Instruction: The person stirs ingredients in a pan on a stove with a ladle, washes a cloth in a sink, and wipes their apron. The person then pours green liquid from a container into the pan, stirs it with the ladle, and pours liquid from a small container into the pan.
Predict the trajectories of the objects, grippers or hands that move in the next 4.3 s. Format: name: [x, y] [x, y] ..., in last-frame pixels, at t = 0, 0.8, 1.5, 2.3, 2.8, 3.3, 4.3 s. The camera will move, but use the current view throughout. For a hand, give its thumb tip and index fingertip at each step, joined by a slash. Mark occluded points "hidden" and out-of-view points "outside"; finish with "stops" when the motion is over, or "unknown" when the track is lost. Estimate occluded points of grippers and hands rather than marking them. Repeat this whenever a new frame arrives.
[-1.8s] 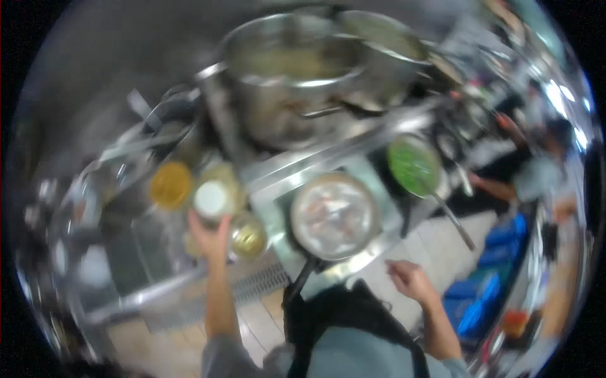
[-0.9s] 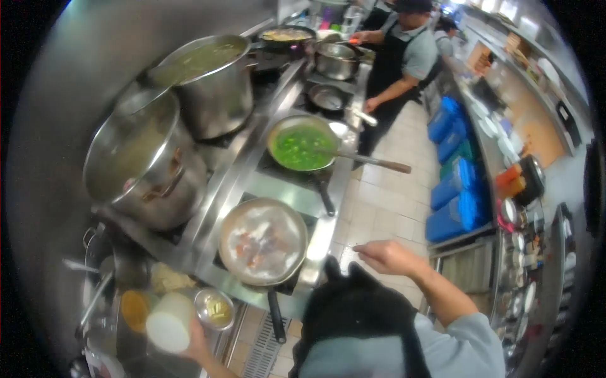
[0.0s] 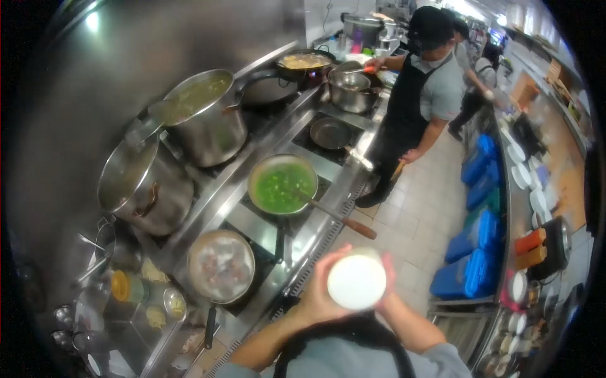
white plastic jar: [357, 265] [387, 238] [372, 223] [359, 211] [348, 214] [364, 197] [343, 197]
white jar lid: [357, 282] [379, 234] hidden hidden hidden [325, 242] [289, 250]
left hand: [366, 305]/[336, 251] [369, 253]/[390, 212] [398, 198]/[387, 179] [369, 209]/[354, 186] [365, 213]/[356, 195] [341, 249]/[313, 228] [319, 266]/[296, 255]
right hand: [388, 253]/[345, 251] [395, 228]/[370, 222] [395, 185]/[371, 190] [388, 186]/[363, 193] [384, 187]/[358, 195] [371, 190]/[345, 200] [349, 189]/[323, 202]

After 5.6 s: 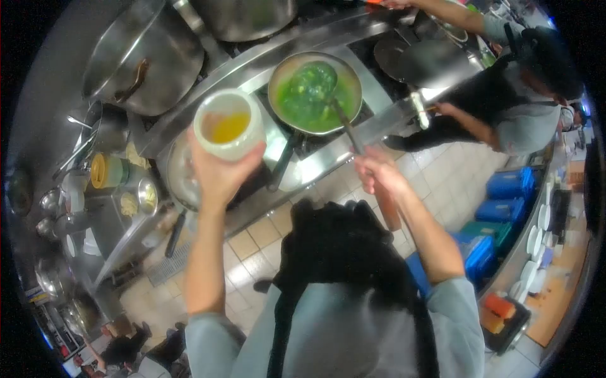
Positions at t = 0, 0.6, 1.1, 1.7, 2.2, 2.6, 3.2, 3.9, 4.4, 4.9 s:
white plastic jar: [228, 129] [258, 80] [284, 67] [290, 65] [295, 67] [296, 64] [299, 67] [303, 69] [298, 77] [291, 59]
metal ladle with wooden handle: [353, 142] [388, 133] [382, 148] [380, 149] [380, 152] [383, 151] [384, 156] [379, 159] [378, 162] [373, 163]
left hand: [262, 147]/[214, 114] [276, 102]/[241, 63] [285, 89]/[272, 46] [281, 81]/[282, 43] [284, 82]/[288, 43] [287, 84]/[287, 43] [292, 88]/[290, 45] [294, 91]/[293, 48] [286, 95]/[292, 54] [314, 82]/[271, 43]
right hand: [358, 159]/[351, 151] [405, 165]/[389, 153] [415, 184]/[391, 175] [414, 185]/[388, 177] [415, 190]/[390, 181] [417, 192]/[391, 181] [416, 195]/[392, 185] [406, 198]/[384, 187] [405, 201]/[382, 188] [397, 195]/[376, 184]

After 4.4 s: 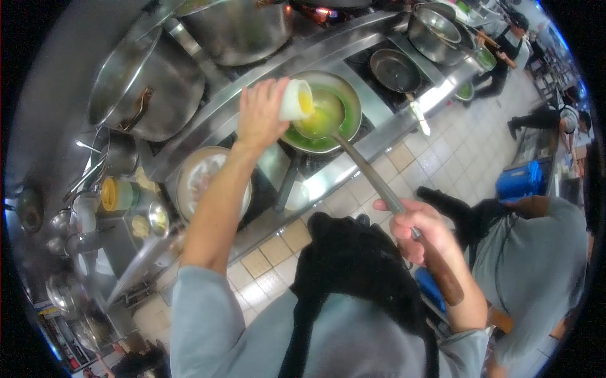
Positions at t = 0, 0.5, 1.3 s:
white plastic jar: [294, 100] [283, 85] [234, 264]
metal ladle with wooden handle: [375, 180] [371, 181] [354, 163]
left hand: [284, 119]/[285, 79] [307, 107]/[263, 72] [261, 267]/[216, 256]
right hand: [402, 218]/[380, 206] [395, 211]/[375, 202] [370, 190]/[359, 181]

